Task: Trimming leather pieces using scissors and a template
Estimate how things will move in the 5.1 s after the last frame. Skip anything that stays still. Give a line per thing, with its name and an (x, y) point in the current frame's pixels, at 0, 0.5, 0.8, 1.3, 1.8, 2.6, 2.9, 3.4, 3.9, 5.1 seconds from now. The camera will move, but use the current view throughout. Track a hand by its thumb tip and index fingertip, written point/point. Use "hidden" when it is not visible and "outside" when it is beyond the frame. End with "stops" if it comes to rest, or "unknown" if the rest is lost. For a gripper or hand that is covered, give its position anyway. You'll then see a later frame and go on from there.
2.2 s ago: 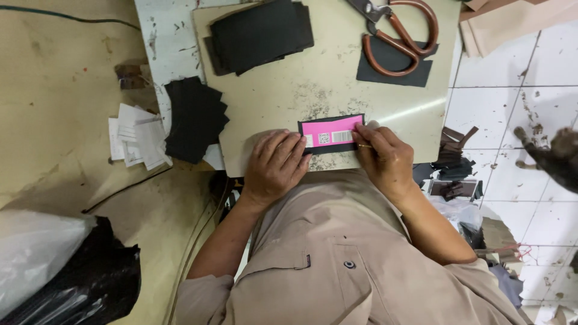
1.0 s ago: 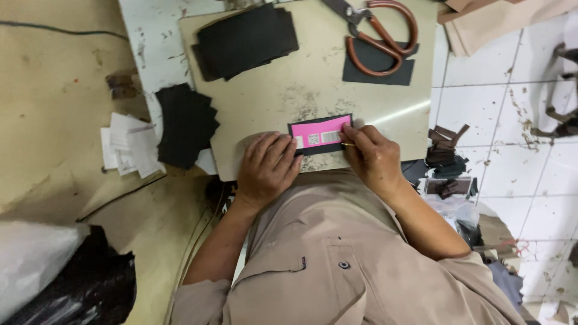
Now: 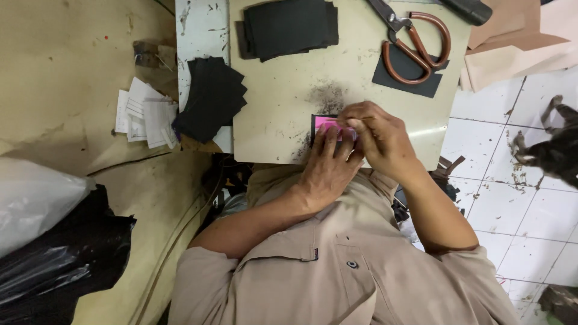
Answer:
pink card template: (331, 125) (328, 124) (342, 127) (330, 125) (328, 124) (337, 125) (341, 126) (347, 125) (347, 125) (407, 107)
black leather piece: (336, 131) (335, 131) (341, 132) (336, 131) (335, 131) (340, 131) (342, 132) (344, 131) (344, 131) (347, 134)
thin brass marking pen: (348, 126) (371, 104) (384, 90) hidden hidden (360, 126) (367, 127) hidden hidden (434, 128)
left hand: (363, 157)/(361, 138) (360, 157)/(360, 143) (359, 159)/(360, 138) (362, 159)/(362, 141) (362, 159)/(363, 141) (360, 160)/(361, 139) (361, 161)/(364, 137) (363, 162)/(366, 137) (355, 158)/(356, 138) (333, 142)/(328, 113)
right hand: (349, 119)/(347, 127) (334, 118)/(334, 121) (380, 91)/(391, 69) (337, 116)/(335, 116) (336, 117)/(333, 120) (361, 126)/(355, 126) (368, 126)/(361, 128) (392, 125)/(388, 127) (395, 125)/(391, 127) (426, 118)/(419, 122)

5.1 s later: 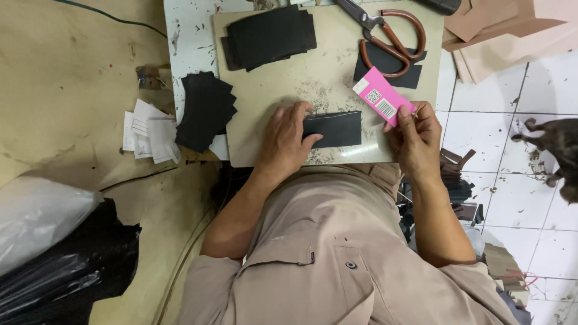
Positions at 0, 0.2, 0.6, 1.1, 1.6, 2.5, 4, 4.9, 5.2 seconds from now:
pink card template: (383, 96) (383, 95) (381, 97) (360, 95) (368, 95) (357, 95) (327, 120) stops
black leather piece: (331, 129) (331, 129) (333, 132) (344, 142) (354, 143) (342, 139) (327, 123) stops
thin brass marking pen: (414, 115) (415, 113) (411, 115) hidden hidden (379, 99) hidden (360, 129) (359, 128)
left hand: (319, 138)/(310, 110) (319, 131)/(312, 114) (312, 122)/(311, 123) (322, 133)/(324, 135) (327, 135)/(329, 126) (324, 127)/(315, 116) (307, 136)/(305, 121) stops
right hand: (404, 105)/(399, 110) (404, 106)/(401, 109) (399, 108)/(397, 109) (374, 125)/(385, 108) (371, 128)/(372, 131) (376, 117)/(379, 101) (340, 116)/(348, 106) (348, 123)/(351, 113) (349, 124)/(350, 115)

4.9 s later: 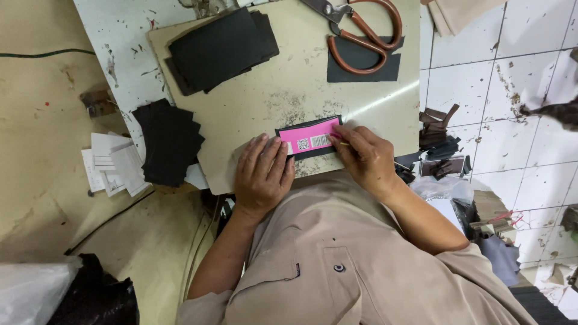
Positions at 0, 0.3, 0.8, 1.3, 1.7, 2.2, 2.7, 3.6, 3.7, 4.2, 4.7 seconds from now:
pink card template: (310, 137) (310, 137) (304, 142) (304, 144) (308, 141) (307, 143) (291, 159) (292, 161) (295, 161) (304, 163) (311, 189)
thin brass marking pen: (345, 144) (343, 143) (335, 152) (335, 152) (339, 151) (335, 156) (285, 183) (294, 172) (303, 169) (337, 160) hidden
left hand: (292, 158)/(287, 144) (292, 158)/(287, 145) (290, 159)/(285, 146) (290, 160)/(286, 146) (292, 159)/(287, 145) (312, 162)/(301, 150) (326, 163)/(317, 147) (327, 166)/(319, 147) (329, 166)/(321, 147) (331, 165)/(323, 145) (305, 161)/(280, 130)
right hand: (331, 138)/(333, 128) (332, 139)/(331, 130) (331, 140)/(332, 133) (330, 141)/(331, 132) (331, 140)/(331, 132) (335, 145)/(330, 135) (322, 134)/(320, 145) (325, 141)/(323, 143) (331, 140)/(328, 142) (349, 136)/(345, 138) (337, 145)/(326, 132)

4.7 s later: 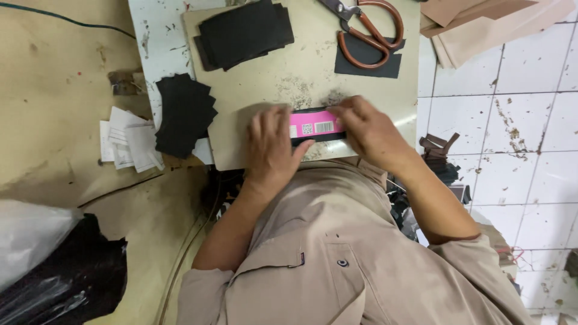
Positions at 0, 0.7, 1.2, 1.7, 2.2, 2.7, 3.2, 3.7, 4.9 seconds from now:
pink card template: (315, 124) (334, 95) (386, 124) stops
black leather piece: (315, 126) (313, 128) (291, 133) (292, 109) (288, 98) (305, 86) (305, 93) (305, 93) (310, 105)
scissors with brown handles: (359, 23) (359, 23) (359, 23) (360, 20) (353, 37) (367, 171) (356, 169) stops
left hand: (309, 142)/(289, 108) (304, 137)/(288, 134) (283, 122)/(279, 114) (290, 109)/(298, 103) (280, 95)/(289, 93) (288, 94)/(296, 87) (293, 98)/(302, 86) (294, 98)/(304, 84) (301, 108)/(310, 94)
right hand: (341, 124)/(331, 111) (342, 96)/(348, 93) (321, 118)/(319, 112) (370, 55)/(384, 29) (369, 71)/(369, 30) (373, 187)/(347, 170) (353, 183)/(344, 172) stops

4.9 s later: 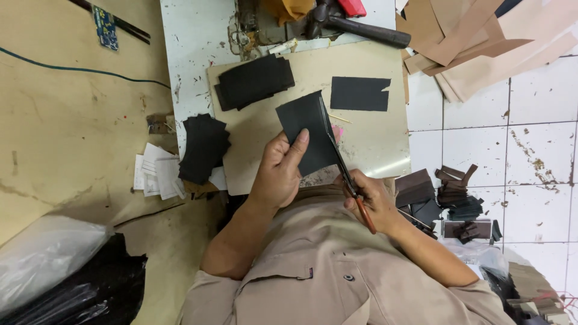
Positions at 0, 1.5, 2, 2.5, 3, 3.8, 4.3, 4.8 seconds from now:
black leather piece: (308, 134) (311, 136) (310, 137) (317, 143) (319, 147) (320, 147) (324, 156) (326, 157)
left hand: (300, 136)/(307, 124) (303, 142)/(315, 134) (302, 149)/(315, 145) (319, 147)/(325, 126) (322, 137)/(325, 126) (328, 139)/(334, 132) (334, 147)/(338, 134) (338, 149)/(343, 136)
right hand: (341, 197)/(339, 188) (343, 199)/(339, 190) (350, 201)/(337, 193) (349, 194)/(335, 187) (349, 193)/(334, 184) (346, 194)/(331, 186) (350, 186)/(344, 192) (347, 189)/(341, 193)

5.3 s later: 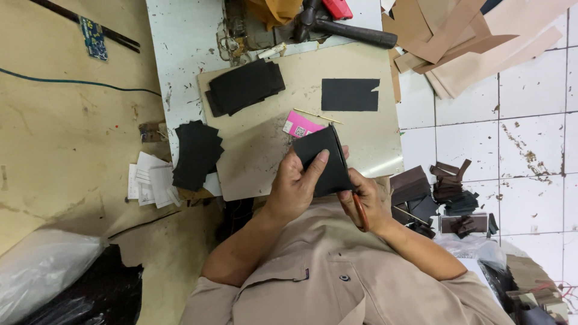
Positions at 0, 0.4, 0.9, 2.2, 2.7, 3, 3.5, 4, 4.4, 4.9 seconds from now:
pink card template: (305, 126) (305, 126) (305, 126) (290, 134) (283, 142) (292, 137) (273, 133) (289, 127) (307, 132) (342, 160)
black leather piece: (322, 162) (320, 173) (202, 147) stops
scissors with brown handles: (352, 190) (384, 175) (342, 76) stops
thin black leather strip: hidden (339, 160) (339, 160) (339, 160) (339, 160) (339, 160) (339, 160) (339, 160) (339, 160) (355, 194)
left hand: (332, 152)/(337, 143) (329, 171)/(331, 161) (199, 159)/(189, 156) outside/(336, 285) outside (306, 268)/(337, 249) (302, 151)/(299, 155) (281, 154)/(286, 138) (265, 88)/(249, 60) (276, 102)/(254, 65)
right hand: (341, 187)/(338, 192) (373, 188)/(365, 180) (342, 90)/(333, 65) (308, 137)/(302, 122) (293, 147)/(294, 130) (303, 150)/(303, 130) (289, 123)/(282, 110) (290, 127)/(293, 104) (324, 150)/(323, 126) (357, 176)/(360, 179)

